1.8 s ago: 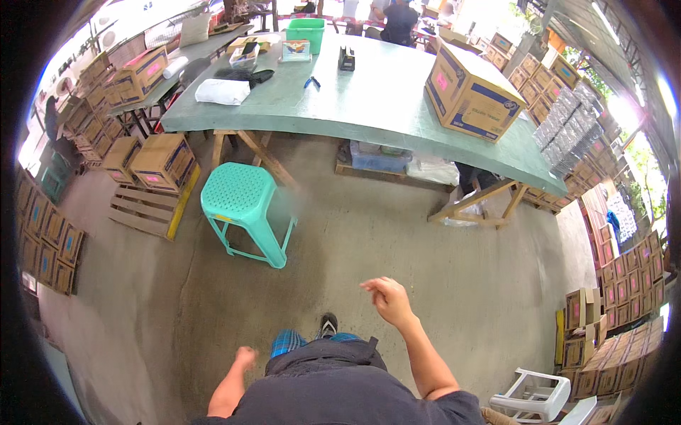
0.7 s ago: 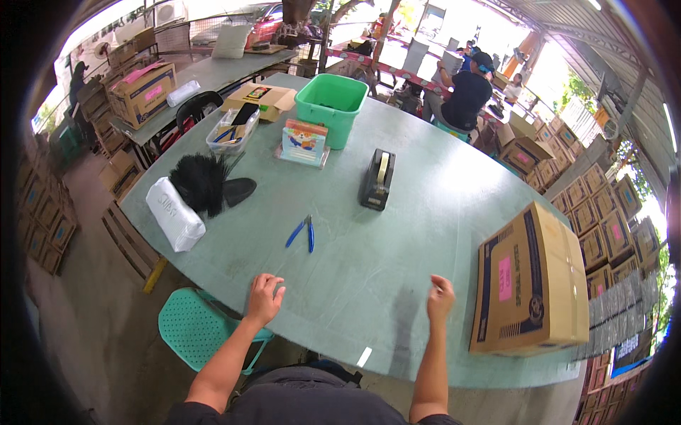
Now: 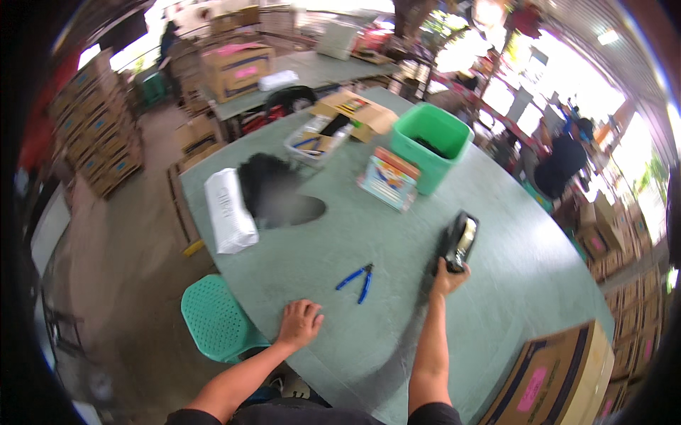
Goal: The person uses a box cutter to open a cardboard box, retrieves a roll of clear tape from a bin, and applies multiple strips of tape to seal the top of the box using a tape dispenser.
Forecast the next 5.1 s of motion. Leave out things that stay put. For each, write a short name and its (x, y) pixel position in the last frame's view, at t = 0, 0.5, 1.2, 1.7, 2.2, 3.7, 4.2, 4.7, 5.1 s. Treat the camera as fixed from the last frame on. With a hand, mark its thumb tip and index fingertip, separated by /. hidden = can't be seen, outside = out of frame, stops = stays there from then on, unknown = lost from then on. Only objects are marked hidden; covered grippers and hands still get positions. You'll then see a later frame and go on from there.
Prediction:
black tape dispenser: (460, 241) (433, 326) (340, 390) outside hidden hidden hidden hidden hidden
blue-handled cutters: (359, 280) (359, 280) (359, 280) (359, 280) (359, 280) (355, 263) (376, 282) outside outside
cardboard box of spiral notebooks: (553, 382) (553, 382) (553, 382) (553, 382) (553, 382) (553, 382) (553, 382) (550, 411) (551, 401)
left hand: (321, 318)/(319, 309) (237, 347)/(234, 339) (227, 376)/(228, 373) outside outside (370, 274)/(357, 255) (372, 284)/(365, 266) outside outside
right hand: (443, 258)/(464, 263) (425, 337)/(442, 344) (331, 400)/(363, 402) outside unknown

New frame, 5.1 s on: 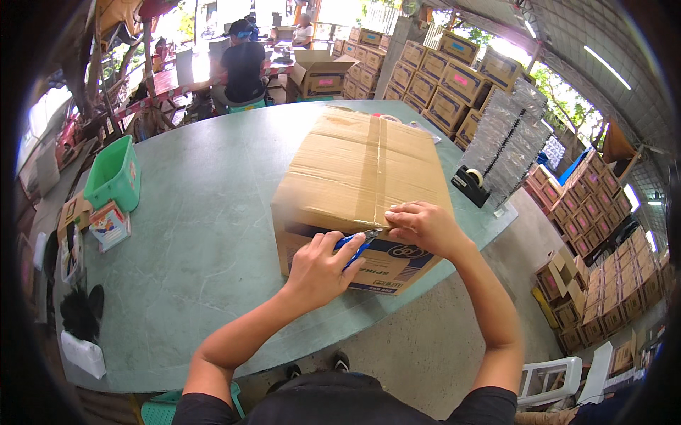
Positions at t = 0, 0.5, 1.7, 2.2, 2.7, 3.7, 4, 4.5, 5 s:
blue-handled cutters: (354, 245) (360, 242) (343, 244) (325, 188) (362, 162) (177, 121) (325, 128) (352, 129) (285, 95)
cardboard box of spiral notebooks: (364, 197) (355, 199) (355, 198) (361, 195) (365, 197) (357, 195) (356, 188) (351, 199) (346, 201)
left hand: (359, 262)/(363, 237) (365, 261)/(368, 236) (347, 262)/(352, 236) (319, 205)/(326, 168) (339, 175)/(365, 144) (201, 111)/(189, 93) (328, 136)/(323, 119) (354, 136)/(348, 122) (280, 103)/(283, 86)
right hand: (394, 234)/(390, 216) (399, 228)/(395, 215) (379, 227)/(375, 215) (389, 219)/(390, 209) (406, 237)/(407, 222) (235, 236)/(231, 222) (351, 208)/(345, 195) (382, 207)/(382, 204) (377, 200)/(380, 198)

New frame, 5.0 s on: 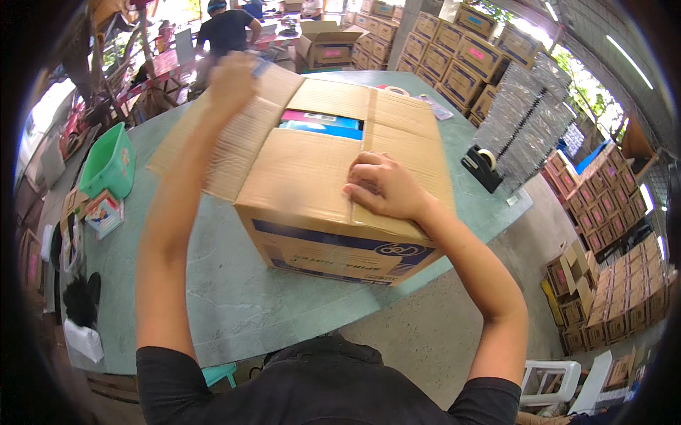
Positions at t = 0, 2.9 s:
left hand: (250, 77)/(254, 58) outside

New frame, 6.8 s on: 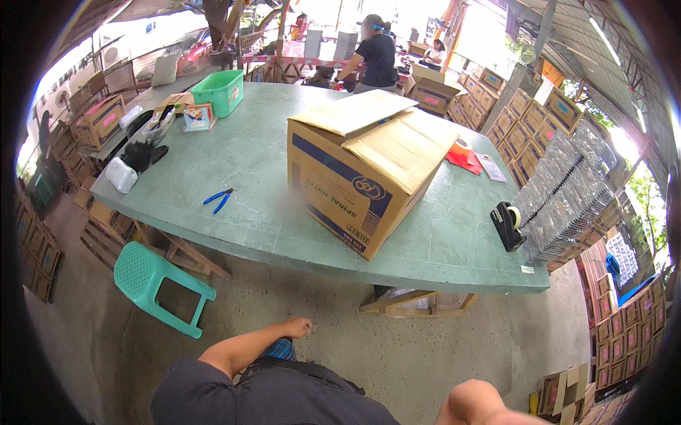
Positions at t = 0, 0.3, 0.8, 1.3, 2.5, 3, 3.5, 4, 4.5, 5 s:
blue-handled cutters: (220, 198) (220, 198) (220, 198) (220, 198) (220, 198) (220, 198) (220, 198) (220, 198) (225, 198) (282, 76)
cardboard box of spiral notebooks: (367, 170) (367, 170) (367, 170) (367, 170) (358, 121) (341, 119) (340, 138) (351, 154) (347, 141) (353, 136)
left hand: (309, 333)/(309, 327) (313, 304)/(316, 297) (325, 305)/(331, 305) (339, 305)/(345, 308) (320, 124)/(322, 109) (271, 86)/(279, 80) (274, 88)/(281, 84) (259, 129)/(250, 115) (226, 206)/(221, 197) (287, 88)/(294, 76)

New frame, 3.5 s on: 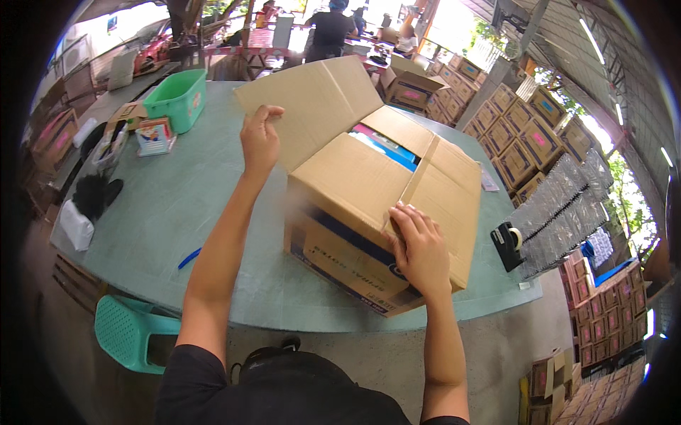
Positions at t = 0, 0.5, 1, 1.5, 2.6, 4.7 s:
blue-handled cutters: (191, 257) (191, 257) (207, 251) (308, 119) (427, 134) (274, 113)
cardboard box of spiral notebooks: (378, 202) (390, 221) (386, 207) (388, 198) (388, 194) (370, 192)
left hand: (268, 114)/(279, 108) (249, 180)/(232, 156) (209, 260)/(200, 248) (311, 138)/(317, 109) (424, 139)/(421, 131) (285, 124)/(280, 108)
right hand: (391, 234)/(398, 211) (389, 229)/(387, 215) (392, 238)/(390, 220) (384, 203)/(398, 212) (411, 168)/(422, 184) (401, 191)/(408, 165)

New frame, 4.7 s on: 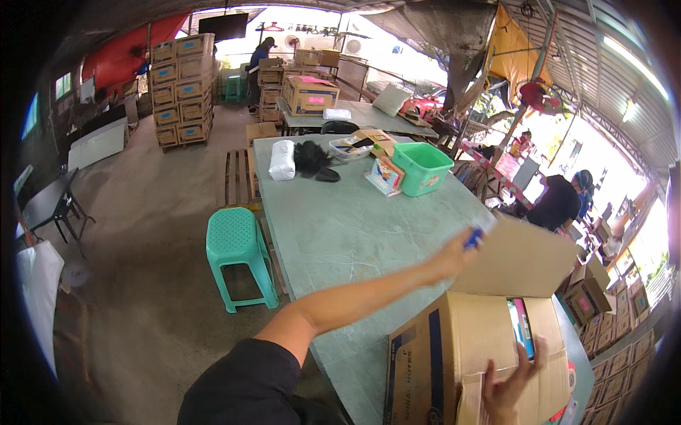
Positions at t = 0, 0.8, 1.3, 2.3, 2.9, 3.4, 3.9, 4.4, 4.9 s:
blue-handled cutters: (475, 238) (316, 329) (349, 337) (332, 256) (347, 230) (347, 230) hidden hidden hidden
cardboard box of spiral notebooks: (484, 351) (483, 377) (472, 377) (476, 393) (476, 393) (476, 393) hidden hidden hidden
left hand: (476, 252)/(481, 238) (316, 339)/(323, 326) (348, 347)/(351, 331) (329, 262)/(329, 248) (325, 256)/(333, 246) (287, 253)/(293, 246) (287, 260)/(287, 254) (302, 308)/(303, 308) (324, 328)/(323, 328)
right hand: (501, 362)/(522, 345) (502, 369)/(522, 356) (473, 380)/(498, 363) (272, 352)/(274, 343) (252, 341)/(253, 338) (308, 363)/(308, 364) (366, 338)/(373, 332) (372, 335)/(379, 334) (365, 331)/(369, 328)

